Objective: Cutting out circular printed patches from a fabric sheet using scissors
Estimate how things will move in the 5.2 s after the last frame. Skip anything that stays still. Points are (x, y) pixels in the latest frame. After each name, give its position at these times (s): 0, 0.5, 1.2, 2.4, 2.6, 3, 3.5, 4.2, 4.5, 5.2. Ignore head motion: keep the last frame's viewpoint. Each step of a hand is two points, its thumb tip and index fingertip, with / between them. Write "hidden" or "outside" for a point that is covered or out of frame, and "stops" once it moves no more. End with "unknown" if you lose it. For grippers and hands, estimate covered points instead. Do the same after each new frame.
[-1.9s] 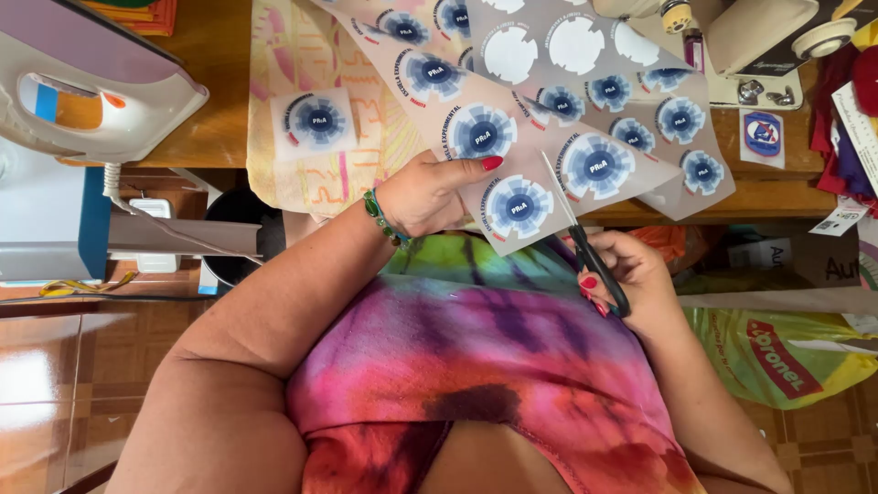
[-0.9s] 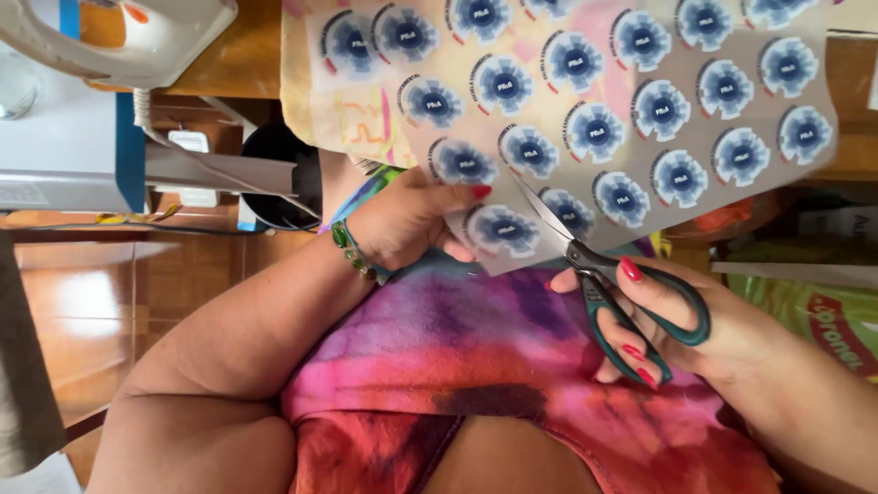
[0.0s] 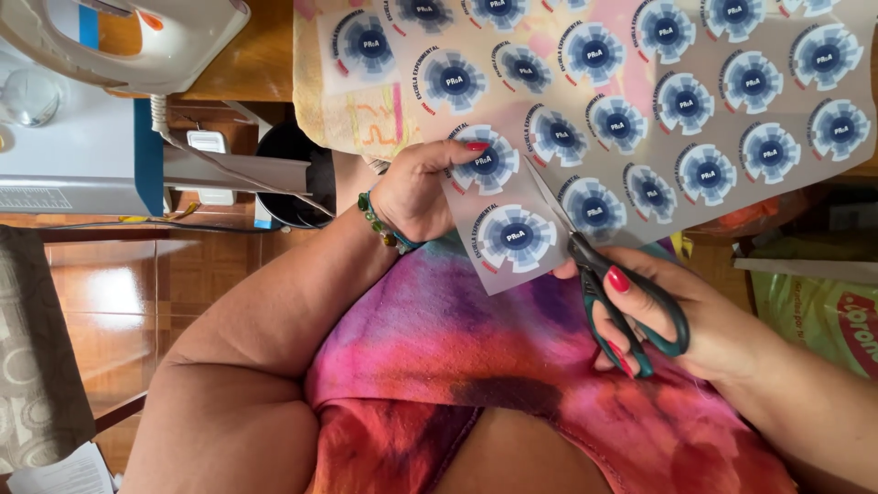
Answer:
black and teal scissors: (582, 250) (574, 237) (566, 225) (555, 198) (553, 198) (562, 211) (562, 198) (551, 192) (548, 192) (534, 162)
large sheet of blue printed patches: (631, 110) (636, 97) (628, 84) (614, 74) (612, 73) (616, 71) (623, 65) (616, 68) (613, 64) (614, 52)
left hand: (479, 153)/(508, 152) (478, 159)/(495, 162) (480, 167)/(505, 154) (487, 188)/(513, 174) (489, 189)/(514, 170) (445, 118)/(485, 129) (444, 91)/(466, 96) (457, 107)/(485, 110) (451, 111)/(478, 112) (471, 136)/(489, 139)
right hand: (608, 279)/(556, 276) (588, 273)/(558, 272) (573, 253)/(553, 248) (540, 195)/(534, 221) (537, 194)/(533, 218) (534, 211)/(533, 221) (531, 194)/(529, 210) (521, 181)/(515, 200) (523, 192)/(526, 205) (516, 171)/(511, 183)

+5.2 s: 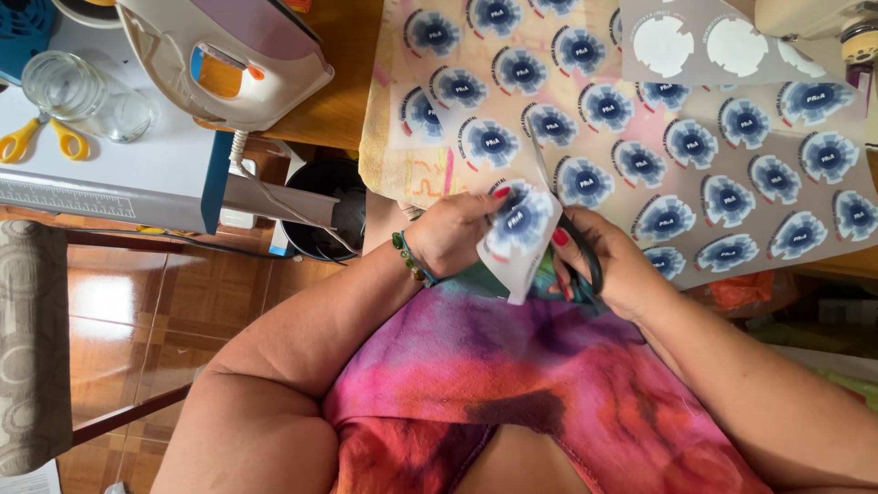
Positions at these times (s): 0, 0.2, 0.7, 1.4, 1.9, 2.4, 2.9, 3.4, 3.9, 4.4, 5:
black and teal scissors: (568, 228) (559, 214) (569, 218) (586, 231) (590, 225) (571, 210) (601, 236) (605, 245) (602, 239) (561, 196) (547, 195)
large sheet of blue printed patches: (642, 144) (644, 140) (645, 133) (650, 133) (648, 131) (649, 128) (660, 131) (657, 130) (659, 132) (658, 130) (662, 124)
left hand: (508, 197)/(522, 202) (514, 209)/(528, 210) (480, 122)/(498, 124) (482, 150)/(498, 151) (488, 163)/(502, 163) (493, 179)/(511, 180) (461, 144)/(472, 146) (463, 143)/(478, 139) (469, 147)/(481, 143) (468, 162)/(485, 157) (451, 124)/(469, 128)
right hand: (552, 233)/(545, 244) (553, 236)/(547, 240) (575, 252)/(562, 240) (571, 246)/(562, 222) (575, 242)/(566, 217) (563, 222)/(552, 217) (569, 240)/(558, 225) (567, 250)/(557, 223) (568, 249)/(555, 220) (547, 207)/(537, 200) (543, 224)/(543, 220)

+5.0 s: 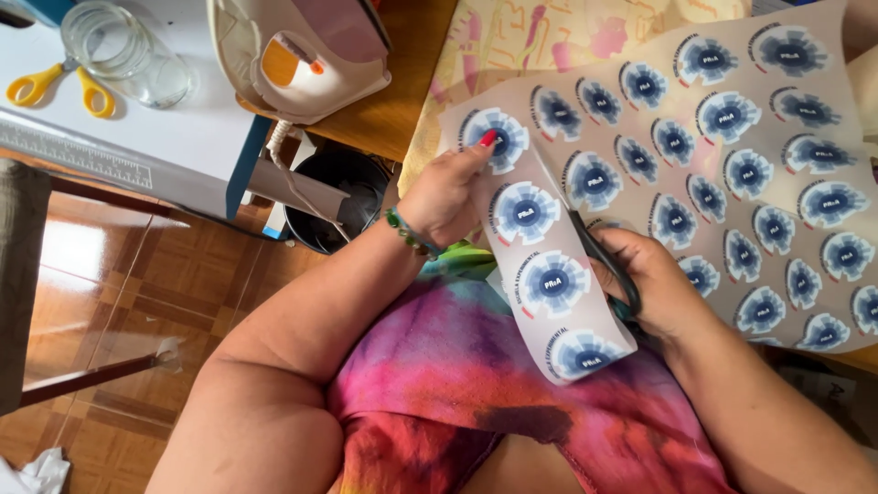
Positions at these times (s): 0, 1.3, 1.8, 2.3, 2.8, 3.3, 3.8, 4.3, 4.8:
black and teal scissors: (582, 231) (567, 216) (550, 199) (549, 189) (555, 198) (565, 200) (565, 191) (625, 217) (642, 231)
large sheet of blue printed patches: (693, 178) (692, 185) (727, 181) (726, 197) stops
strip of blue printed patches: hidden hidden hidden (531, 267) (517, 274) (511, 273) (518, 277) (560, 251) (531, 220)
left hand: (493, 142)/(508, 149) (504, 176)/(516, 178) (505, 174)/(501, 203) (492, 174)/(504, 180) (500, 211)/(507, 192) (500, 220)/(507, 200) (516, 230)/(521, 209) (575, 214)/(565, 107) (539, 191)/(585, 118)
right hand: (574, 259)/(572, 254) (557, 235)/(557, 221) (544, 224)/(546, 209) (539, 229)/(545, 209) (551, 233)/(544, 206) (557, 237)/(551, 206) (556, 230)/(552, 201) (570, 250)/(601, 201) (620, 288)/(647, 218)

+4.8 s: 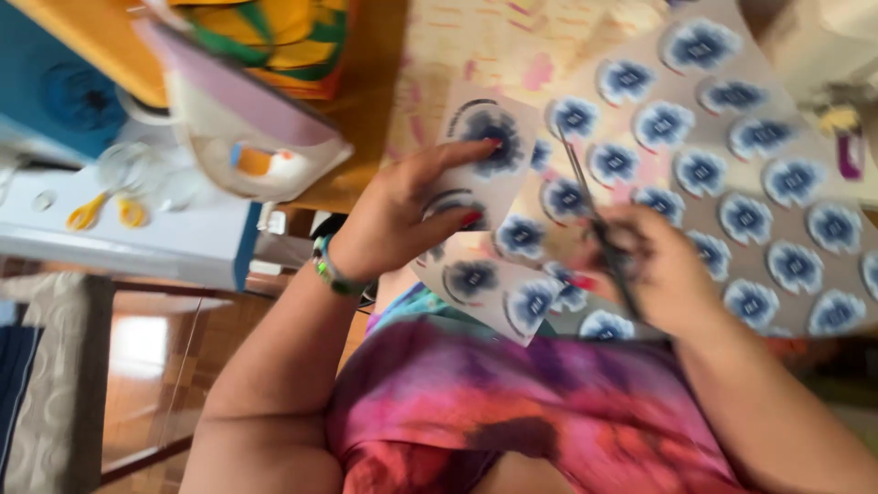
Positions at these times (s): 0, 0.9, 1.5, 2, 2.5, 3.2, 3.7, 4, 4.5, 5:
black and teal scissors: (598, 231) (592, 274) (592, 274) (588, 279) (595, 280) (591, 281) (623, 290) (626, 297) (622, 305) (624, 314)
strip of blue printed patches: (466, 240) (500, 273) (497, 271) (502, 277) (499, 284) (494, 296) (545, 309) (526, 312) (527, 313) (531, 320)
single blue printed patch: hidden hidden hidden hidden hidden (566, 226) (576, 232) (431, 185) stops
left hand: (472, 213)/(488, 146) (502, 263)/(547, 191) (498, 261)/(548, 193) (509, 277)/(557, 210) (514, 266)/(549, 222) (514, 272)/(554, 225) (545, 304)/(555, 249) (422, 196)/(425, 171) (435, 189)/(388, 140) (438, 193)/(430, 140)
right hand: (589, 288)/(602, 218) (609, 333)/(600, 270) (609, 329)/(601, 272) (602, 336)/(596, 279) (604, 332)/(602, 280) (602, 334)/(602, 279) (583, 316)/(603, 281) (581, 330)/(602, 294) (584, 333)/(600, 297) (587, 341)/(601, 306)

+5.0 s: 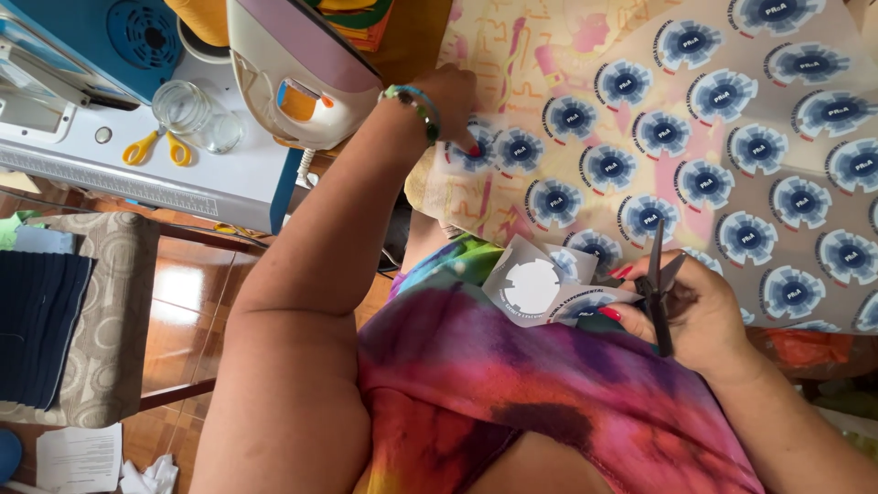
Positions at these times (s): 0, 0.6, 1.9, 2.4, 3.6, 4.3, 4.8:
black and teal scissors: (654, 288) (651, 288) (784, 142) (726, 302) (645, 270) (636, 277) (636, 277)
strip of blue printed patches: (556, 288) (558, 291) (596, 229) (540, 216) (547, 244) (546, 261) (543, 265)
single blue printed patch: (466, 148) (454, 118) (551, 35) hidden hidden hidden hidden
single blue printed patch: (469, 145) (453, 118) (523, 37) stops
left hand: (472, 157)/(468, 103) (442, 93)/(465, 78) (594, 222)/(630, 188) (546, 212)/(577, 141) (556, 250)/(597, 179) (561, 244)/(595, 208) (562, 245)/(602, 200)
right hand: (612, 314)/(631, 279) (613, 317)/(633, 280) (684, 177)/(741, 146) (721, 346)/(710, 273) (661, 316)/(651, 269) (650, 325)/(640, 276) (650, 325)/(641, 279)

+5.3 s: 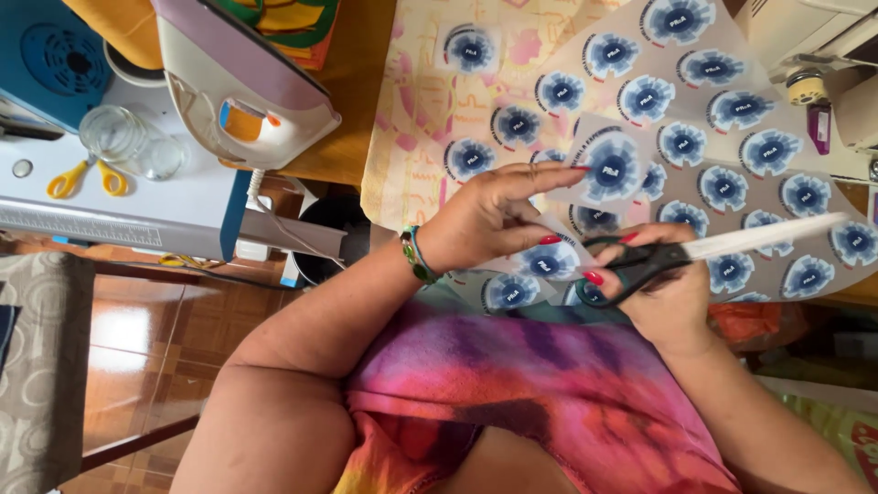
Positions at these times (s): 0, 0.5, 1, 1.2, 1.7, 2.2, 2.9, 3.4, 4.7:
black and teal scissors: (672, 255) (689, 263) (727, 164) (748, 141) (734, 182) (639, 292) (614, 280) (609, 276) (650, 258)
strip of blue printed patches: (538, 268) (524, 278) (561, 247) (562, 238) (541, 230) (536, 240) (533, 250) (527, 253) (558, 267)
single blue printed patch: (609, 166) (469, 58) stops
left hand: (556, 235)/(579, 171) (453, 72)/(458, 52) (534, 252)/(558, 188) (540, 254)/(563, 196) (531, 232)/(562, 179) (522, 246)/(569, 179) (516, 249)/(573, 191) (513, 249)/(572, 190) (555, 248)/(586, 164)
right hand: (586, 275)/(630, 243) (616, 293)/(649, 259) (645, 199)/(692, 169) (653, 185)/(706, 150) (677, 233)/(691, 178) (647, 333)/(632, 281) (631, 320)/(616, 273) (628, 318)/(619, 275) (594, 279)/(629, 247)

